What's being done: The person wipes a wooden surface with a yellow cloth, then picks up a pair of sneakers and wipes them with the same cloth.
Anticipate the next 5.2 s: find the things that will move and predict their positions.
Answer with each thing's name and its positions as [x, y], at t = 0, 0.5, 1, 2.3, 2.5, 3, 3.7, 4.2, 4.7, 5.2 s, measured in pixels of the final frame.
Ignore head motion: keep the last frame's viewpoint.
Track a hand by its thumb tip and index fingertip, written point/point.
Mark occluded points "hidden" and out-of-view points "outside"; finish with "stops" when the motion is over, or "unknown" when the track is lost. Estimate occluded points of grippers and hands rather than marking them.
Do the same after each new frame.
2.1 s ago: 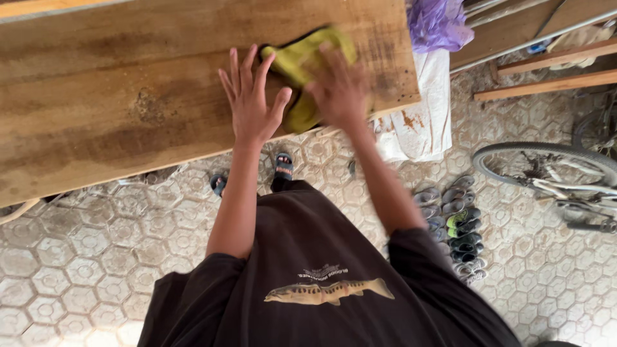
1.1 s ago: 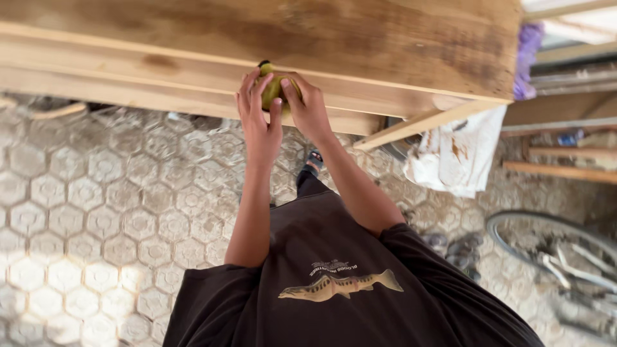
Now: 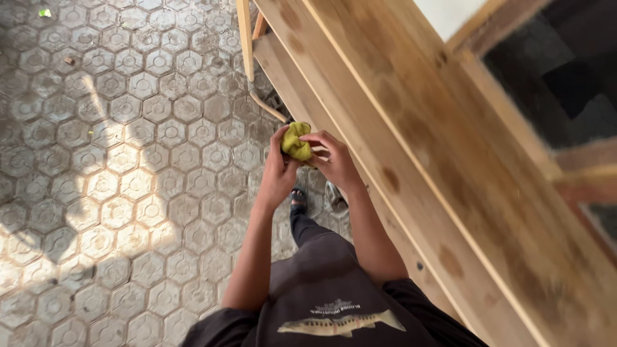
yellow cloth with black trim: [297, 142] [293, 30] outside outside outside hidden hidden hidden hidden hidden
left hand: [292, 159]/[285, 125] [283, 0]/outside outside outside [294, 37]/[310, 27] [232, 277]/[251, 291] outside outside outside outside
right hand: [303, 157]/[300, 137] [279, 8]/outside outside outside [298, 54]/[317, 40] [230, 284]/[241, 308] outside outside outside outside

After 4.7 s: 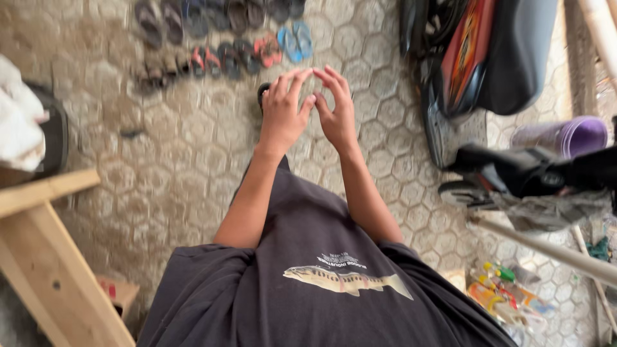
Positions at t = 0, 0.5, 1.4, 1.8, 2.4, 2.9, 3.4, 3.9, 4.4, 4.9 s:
gray sneaker with white laces: hidden hidden outside outside outside outside outside [309, 181] [315, 321] outside
gray sneaker with white laces: hidden hidden outside outside outside outside outside [284, 144] [281, 304] outside
left hand: [312, 98]/[309, 70] outside outside outside outside outside outside [352, 140]/[346, 149] [327, 284]/[327, 305] outside
right hand: [317, 95]/[316, 71] outside outside outside outside outside outside [338, 127]/[342, 114] [306, 291]/[300, 290] outside

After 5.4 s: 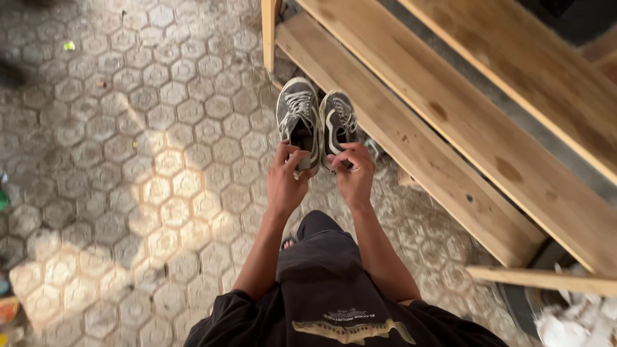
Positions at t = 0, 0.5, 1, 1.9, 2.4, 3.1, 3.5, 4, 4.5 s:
gray sneaker with white laces: [299, 121] outside outside outside stops
gray sneaker with white laces: [339, 125] outside outside outside stops
left hand: [308, 170]/[308, 154] [302, 0]/outside outside outside outside outside outside outside outside
right hand: [334, 158]/[335, 162] outside outside outside outside outside outside outside outside

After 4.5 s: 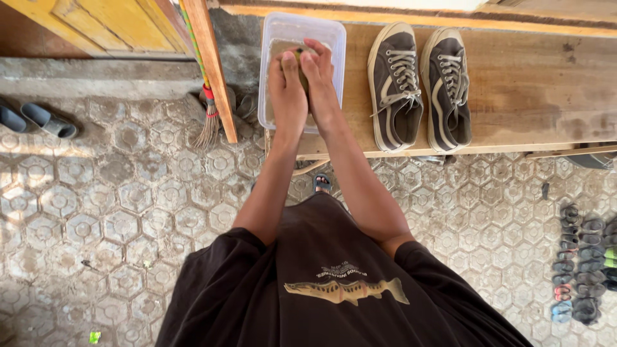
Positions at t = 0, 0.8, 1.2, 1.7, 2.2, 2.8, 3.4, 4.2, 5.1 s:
yellow cloth with black trim: [304, 67] [316, 66] [310, 67] [303, 69] [314, 68] [328, 66] [440, 150] hidden [409, 72]
gray sneaker with white laces: [446, 90] [446, 90] [446, 90] [446, 90] [446, 90] [446, 90] [446, 90] [450, 97] [427, 114]
left hand: [290, 59]/[300, 56] [305, 57]/[283, 36] [313, 63]/[312, 61] [292, 44]/[288, 41] [293, 49]/[294, 55] [318, 76]/[316, 59] [481, 162]/[470, 150] [493, 149]/[491, 136] [465, 101]/[464, 90]
right hand: [307, 59]/[308, 44] [299, 60]/[297, 68] [291, 77]/[299, 79] [272, 56]/[280, 64] [274, 60]/[284, 76] [342, 56]/[337, 52] [492, 157]/[499, 154] unknown

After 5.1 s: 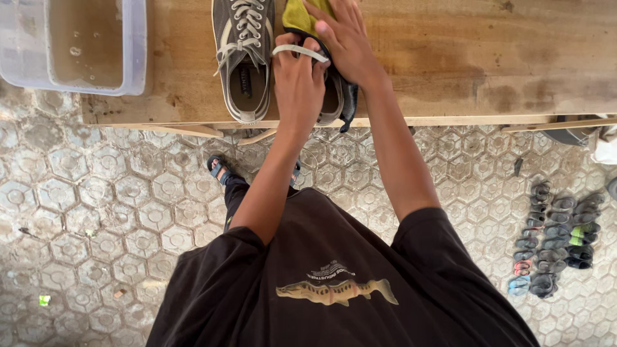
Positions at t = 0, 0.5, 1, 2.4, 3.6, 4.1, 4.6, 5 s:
yellow cloth with black trim: [310, 21] [415, 49] [299, 17] hidden outside outside [333, 1] [347, 97]
gray sneaker with white laces: [323, 77] [320, 60] [313, 67] [317, 65] [317, 50] [322, 39] [315, 44] [316, 45]
left hand: [325, 59]/[316, 43] [320, 57]/[305, 39] [309, 114]/[291, 101] [296, 71]/[288, 40] [293, 74]/[288, 41] [340, 96]/[325, 47] [328, 96]/[329, 55] [331, 98]/[329, 60]
right hand: [324, 22]/[311, 5] [420, 36]/[406, 37] [295, 36]/[282, 7] unknown

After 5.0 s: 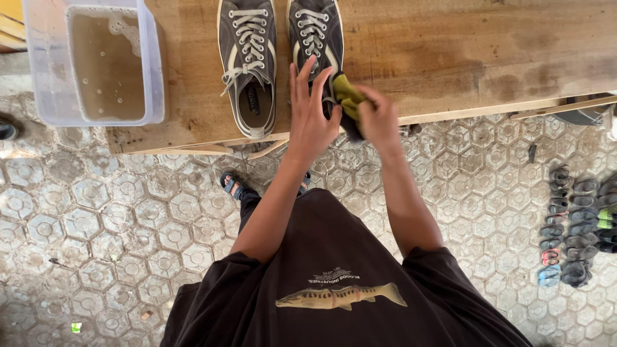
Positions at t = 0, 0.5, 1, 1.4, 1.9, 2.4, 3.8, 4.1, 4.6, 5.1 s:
yellow cloth with black trim: [351, 102] [363, 87] [380, 75] [366, 71] [369, 68] [306, 23] [305, 51] [309, 126] [303, 118] [366, 105]
gray sneaker with white laces: [316, 56] [314, 57] [315, 84] [317, 85] [315, 84] [303, 60] [300, 89] [307, 89] [309, 89] [311, 102]
left hand: [336, 104]/[332, 69] [319, 109]/[314, 109] [330, 46]/[316, 13] [323, 53]/[324, 18] [321, 52]/[322, 21] [326, 107]/[304, 54] [311, 127]/[301, 132] [301, 133]/[291, 133] [297, 123]/[300, 118] [313, 133]/[313, 114]
right hand: [364, 103]/[355, 87] [376, 95]/[384, 73] [396, 66]/[399, 56] [378, 71]/[383, 52] [379, 69]/[386, 53] [316, 31]/[318, 7] [318, 31]/[322, 20] [319, 130]/[311, 99] [316, 123]/[309, 107] [372, 97]/[384, 82]

